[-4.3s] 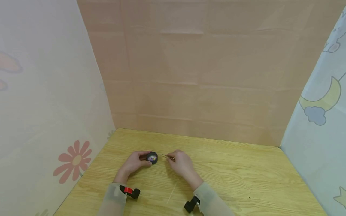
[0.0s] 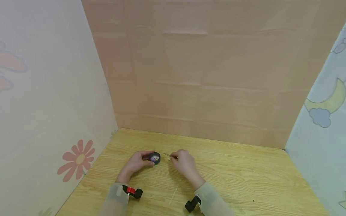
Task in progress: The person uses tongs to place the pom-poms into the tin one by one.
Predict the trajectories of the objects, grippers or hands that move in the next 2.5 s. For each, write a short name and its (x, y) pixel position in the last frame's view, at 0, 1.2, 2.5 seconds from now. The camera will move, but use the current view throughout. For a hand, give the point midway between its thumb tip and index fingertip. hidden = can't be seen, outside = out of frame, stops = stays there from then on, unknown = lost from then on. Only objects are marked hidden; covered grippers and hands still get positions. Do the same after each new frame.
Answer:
small pale yellow pom-pom: (169, 158) (162, 153) hidden

